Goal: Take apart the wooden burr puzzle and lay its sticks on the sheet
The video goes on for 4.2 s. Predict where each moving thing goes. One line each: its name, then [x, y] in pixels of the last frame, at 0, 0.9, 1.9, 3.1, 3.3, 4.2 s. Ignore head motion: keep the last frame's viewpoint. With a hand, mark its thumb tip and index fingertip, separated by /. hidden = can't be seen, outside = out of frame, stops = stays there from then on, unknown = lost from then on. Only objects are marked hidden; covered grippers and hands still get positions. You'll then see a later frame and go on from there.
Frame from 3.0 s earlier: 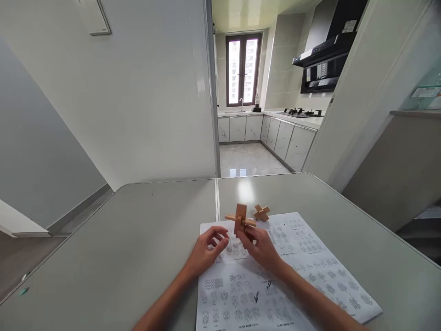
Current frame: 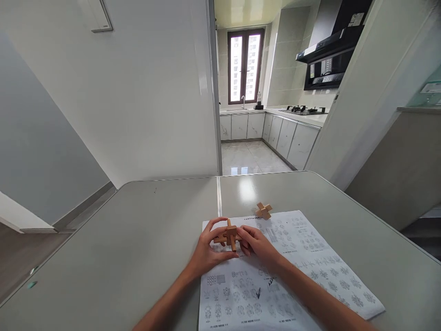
wooden puzzle stick with side notch: [228, 234] [217, 230] [216, 235] hidden hidden hidden
wooden puzzle stick with side notch: [227, 237] [238, 214] [235, 217] [234, 235] stops
wooden puzzle stick with closed slot: [232, 237] [243, 218] [240, 221] [238, 237] [243, 234] [248, 230]
left hand: [239, 257]/[235, 231] [220, 225]/[221, 223] [217, 227]/[218, 225] [223, 228]/[226, 231] [224, 227]/[226, 230] [227, 232]/[224, 236]
right hand: [238, 228]/[243, 242] [248, 216]/[250, 226] [246, 217]/[248, 229] [245, 227]/[234, 228] [244, 225]/[237, 227] [248, 221]/[242, 227]

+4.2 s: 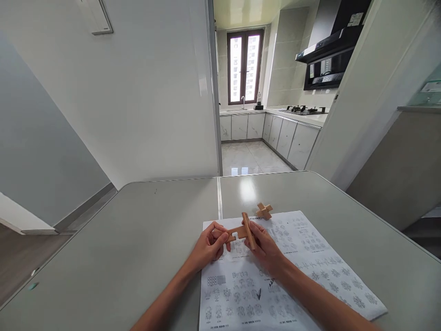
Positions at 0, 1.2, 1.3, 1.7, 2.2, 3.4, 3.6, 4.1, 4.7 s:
wooden puzzle stick with side notch: [236, 234] [210, 221] stops
wooden puzzle stick with closed slot: [249, 231] [248, 233] [248, 233] [247, 234] [246, 234] [239, 238] [237, 242] stops
left hand: [228, 232]/[225, 236] [209, 222]/[210, 222] [208, 222]/[209, 223] [210, 225]/[207, 219] [211, 226]/[208, 227] [209, 227]/[206, 229] [209, 227]/[206, 228] [208, 227]/[208, 226] [209, 227]/[210, 226]
right hand: [248, 221]/[242, 227] [244, 224]/[245, 232] [244, 223]/[245, 232] [243, 224]/[243, 233] [242, 225]/[242, 234] [234, 238]/[230, 239] [232, 246]/[228, 240] [230, 251]/[228, 238] [230, 252]/[228, 232]

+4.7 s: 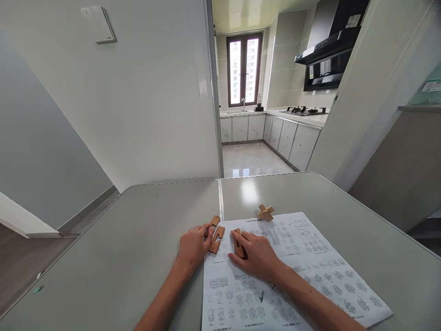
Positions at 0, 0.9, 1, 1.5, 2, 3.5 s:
wooden puzzle stick with closed slot: [238, 243] [224, 240] stops
left hand: [211, 229]/[212, 228] [206, 225]/[206, 223] [203, 224]/[203, 223] [202, 226]/[203, 226] stops
right hand: [232, 254]/[230, 234] [234, 258]/[225, 245] [234, 255]/[227, 248] [233, 255]/[229, 255] [233, 255]/[231, 258] [233, 255]/[231, 260]

